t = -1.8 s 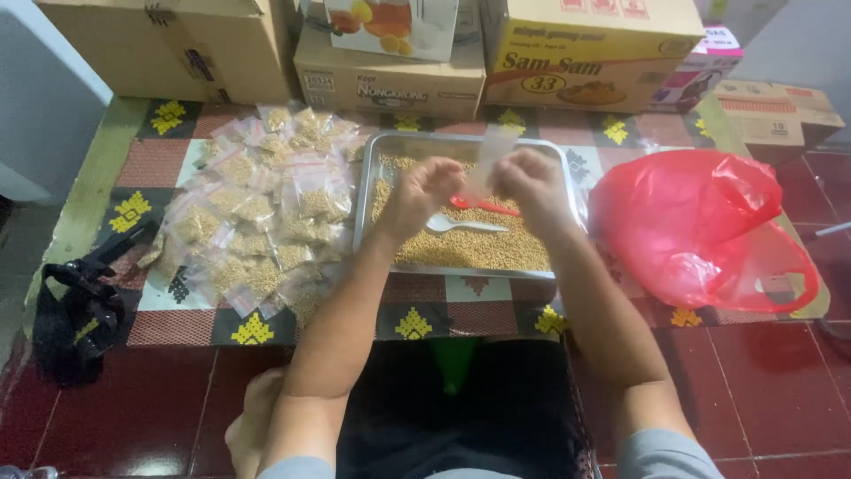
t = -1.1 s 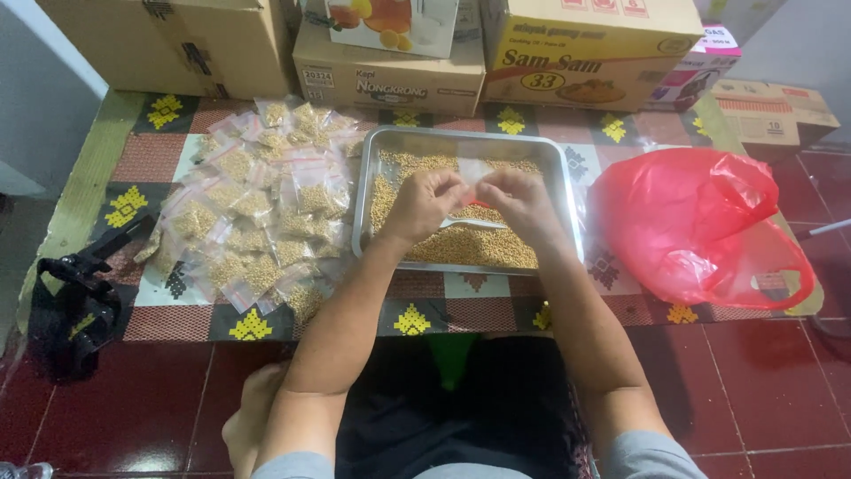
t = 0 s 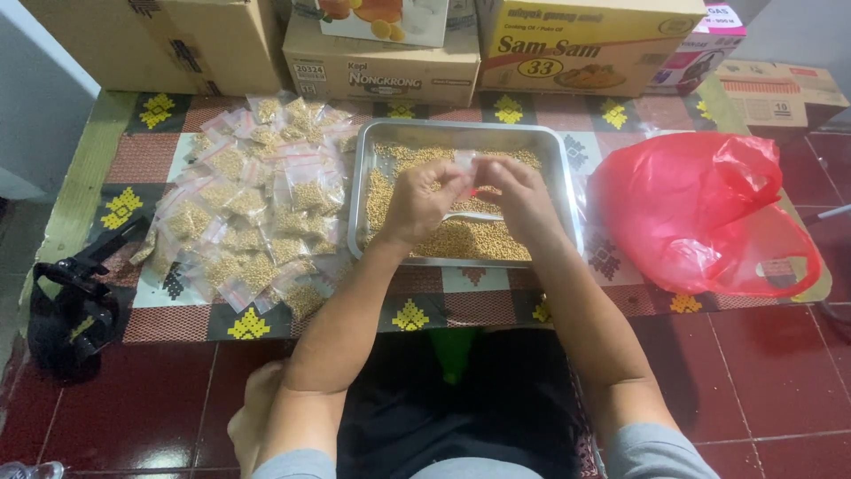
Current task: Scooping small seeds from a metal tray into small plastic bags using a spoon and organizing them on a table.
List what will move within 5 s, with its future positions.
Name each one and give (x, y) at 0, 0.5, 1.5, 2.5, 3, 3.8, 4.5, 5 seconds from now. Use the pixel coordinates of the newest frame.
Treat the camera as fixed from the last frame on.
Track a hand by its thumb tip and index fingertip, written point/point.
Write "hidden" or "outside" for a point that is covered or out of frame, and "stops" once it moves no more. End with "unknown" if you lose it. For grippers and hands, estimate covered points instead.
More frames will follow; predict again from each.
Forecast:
red plastic spoon: (475, 193) (475, 193) (475, 193) (475, 193) (475, 193) (481, 184) (484, 166) (400, 203)
white plastic spoon: (468, 214) (468, 214) (468, 214) (468, 214) (468, 214) (468, 214) (477, 172) (482, 173)
small clear zip bag: (467, 169) (467, 173) (467, 173) (463, 178) (416, 159) (399, 150) (384, 146) (382, 147)
left hand: (471, 182)/(471, 189) (470, 175)/(465, 184) (458, 172)/(465, 187) (477, 197)/(468, 167) (436, 158)/(425, 139) (420, 150)/(409, 131) (403, 143)/(396, 128) (398, 144)/(393, 132)
right hand: (487, 162)/(474, 162) (478, 179)/(476, 183) (490, 172)/(483, 175) (470, 183)/(460, 185) (495, 182)/(496, 184) (499, 184)/(496, 185) (500, 185)/(501, 169) (440, 187)/(428, 187)

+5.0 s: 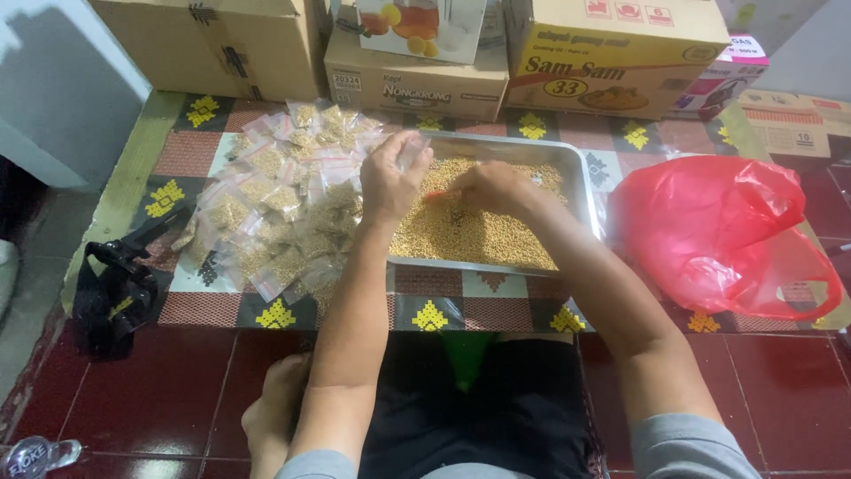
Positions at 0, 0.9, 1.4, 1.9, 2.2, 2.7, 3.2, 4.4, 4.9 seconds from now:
red plastic spoon: (439, 196) (512, 191) (524, 213) (530, 242) (527, 220) (516, 188) (502, 175) (499, 170) (484, 212)
small clear zip bag: (411, 152) (420, 156) (434, 166) (452, 179) (461, 184) (480, 193) (463, 187) (461, 187) (475, 185)
left hand: (427, 149)/(421, 138) (445, 159)/(431, 142) (459, 171)/(450, 152) (467, 188)/(465, 169) (470, 196)/(473, 181) (477, 206)/(477, 191) (467, 192)/(467, 183) (465, 193)/(467, 184) (470, 188)/(485, 166)
right hand: (462, 194)/(451, 194) (539, 183)/(539, 197) (546, 213)/(535, 208) (528, 254)/(518, 250) (534, 226)/(526, 223) (526, 192)/(519, 184) (533, 170)/(530, 176) (532, 173)/(528, 169) (475, 189)/(474, 183)

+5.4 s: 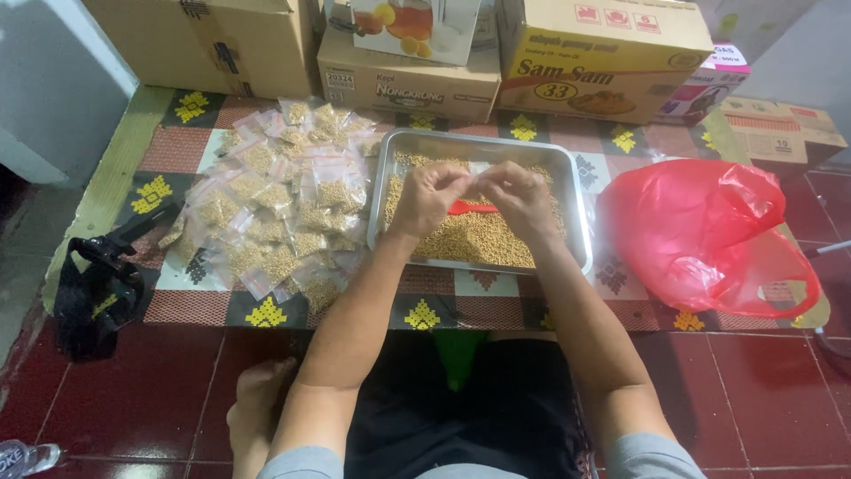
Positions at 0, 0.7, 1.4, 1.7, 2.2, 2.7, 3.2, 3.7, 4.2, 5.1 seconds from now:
small clear zip bag: (473, 182) (475, 190) (479, 190) (478, 194) (397, 174) (307, 146) hidden hidden hidden hidden
small clear zip bag: hidden hidden hidden hidden (487, 176) (487, 176) (487, 176) (504, 161) (485, 180) (482, 184)
left hand: (470, 178)/(476, 185) (472, 186)/(476, 190) (474, 187)/(478, 191) (476, 186)/(481, 191) (406, 169)/(405, 173) (337, 159)/(334, 155) (432, 178)/(428, 177) (458, 163)/(459, 166) (481, 175)/(484, 181) (489, 196)/(495, 162)
right hand: (470, 184)/(471, 181) (476, 189)/(474, 191) (482, 189)/(480, 188) (479, 188)/(478, 191) (524, 162)/(517, 159) (635, 168)/(627, 162) (513, 183)/(522, 188) (527, 164)/(525, 165) (501, 188)/(494, 189) (501, 188)/(495, 190)

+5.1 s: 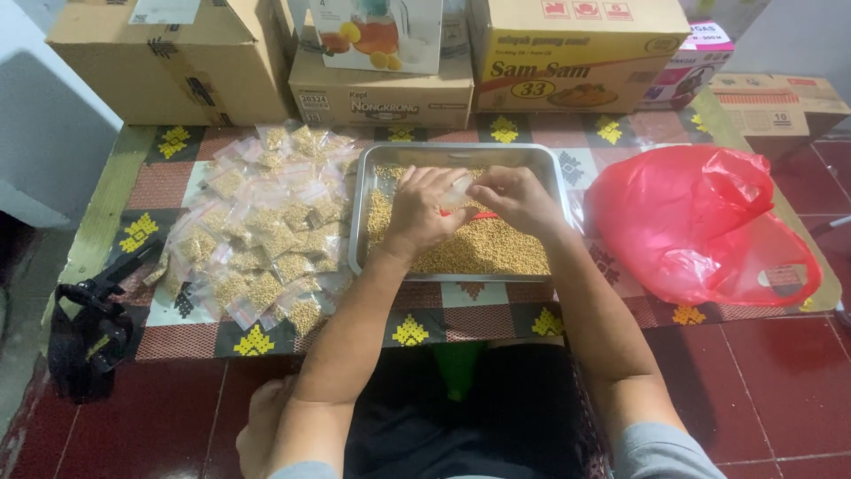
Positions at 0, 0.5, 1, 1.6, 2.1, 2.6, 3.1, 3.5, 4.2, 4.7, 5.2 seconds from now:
red plastic spoon: (479, 214) (452, 216) (478, 196) (470, 234) (492, 178) (467, 177) (451, 232) stops
small clear zip bag: (457, 194) (429, 182) (424, 178) (422, 179) (451, 193) (441, 194) (421, 177) (446, 184) (455, 196) stops
left hand: (467, 205)/(470, 171) (445, 179)/(436, 162) (441, 180)/(429, 162) (440, 184)/(434, 163) (455, 201)/(455, 184) (453, 190)/(448, 187) (422, 172)/(433, 168) (443, 182)/(466, 171) (460, 188)/(461, 192) (457, 193)/(459, 193) (454, 191)/(455, 192)
right hand: (476, 197)/(471, 199) (474, 207)/(475, 208) (496, 190)/(496, 187) (474, 237)/(467, 236) (503, 174)/(498, 171) (502, 169)/(495, 169) (470, 231)/(465, 224) (448, 198)/(443, 187) (452, 194)/(452, 191) (460, 193)/(457, 194) (462, 193)/(460, 196)

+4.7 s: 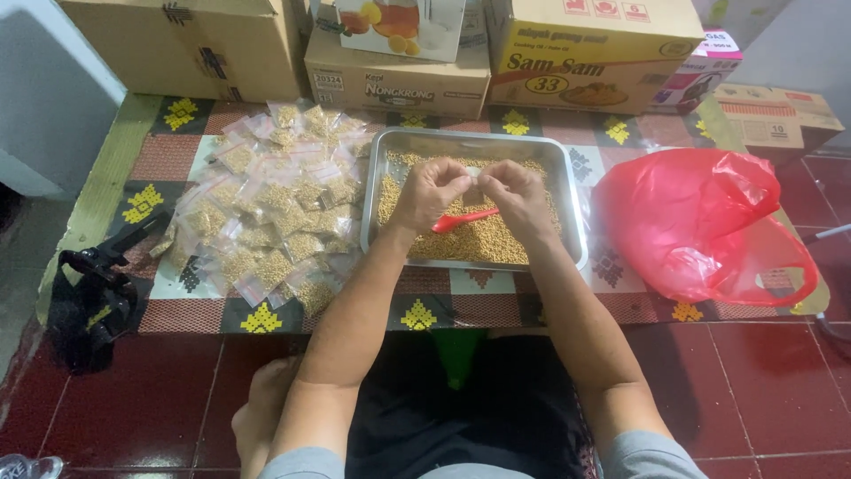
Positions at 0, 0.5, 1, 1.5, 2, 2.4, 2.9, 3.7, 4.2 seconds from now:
small clear zip bag: (472, 184) (470, 185) (459, 181) (308, 135) hidden hidden hidden hidden hidden
small clear zip bag: hidden hidden hidden (443, 183) (458, 159) (459, 170) (463, 183) (464, 191) (464, 190)
left hand: (470, 181)/(473, 182) (467, 179)/(468, 180) (462, 164)/(463, 174) (341, 146)/(337, 137) (437, 168)/(434, 162) (457, 170)/(458, 176) (456, 171)/(462, 181) (454, 180)/(462, 197) (471, 188)/(479, 182)
right hand: (475, 181)/(471, 182) (476, 181)/(474, 184) (474, 178)/(467, 176) (472, 180)/(471, 184) (470, 161)/(460, 161) (467, 180)/(464, 176) (474, 186)/(469, 179) (475, 197)/(467, 192) (479, 197)/(475, 198)

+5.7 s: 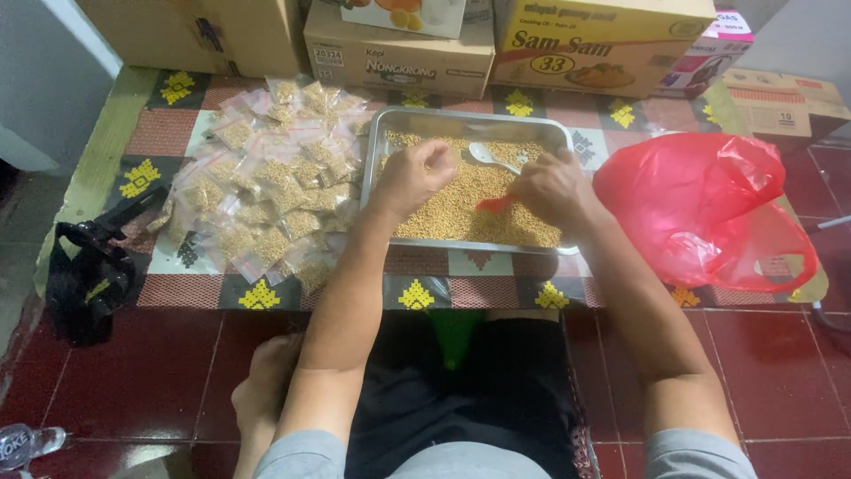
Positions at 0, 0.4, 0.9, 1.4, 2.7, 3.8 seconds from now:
red plastic spoon: (499, 204) (495, 203) (490, 166) (490, 171) (470, 210) (470, 210)
small clear zip bag: (439, 158) (442, 164) (457, 177) (443, 159) (471, 179) (334, 136)
left hand: (456, 172)/(452, 153) (456, 176)/(455, 164) (466, 181)/(459, 179) (463, 164)/(462, 149) (471, 175)/(476, 177) (353, 139)/(352, 145)
right hand: (518, 192)/(515, 199) (501, 207)/(493, 205) (503, 161)/(503, 164) (522, 166)/(520, 165) (469, 174)/(466, 173) (478, 171)/(476, 158)

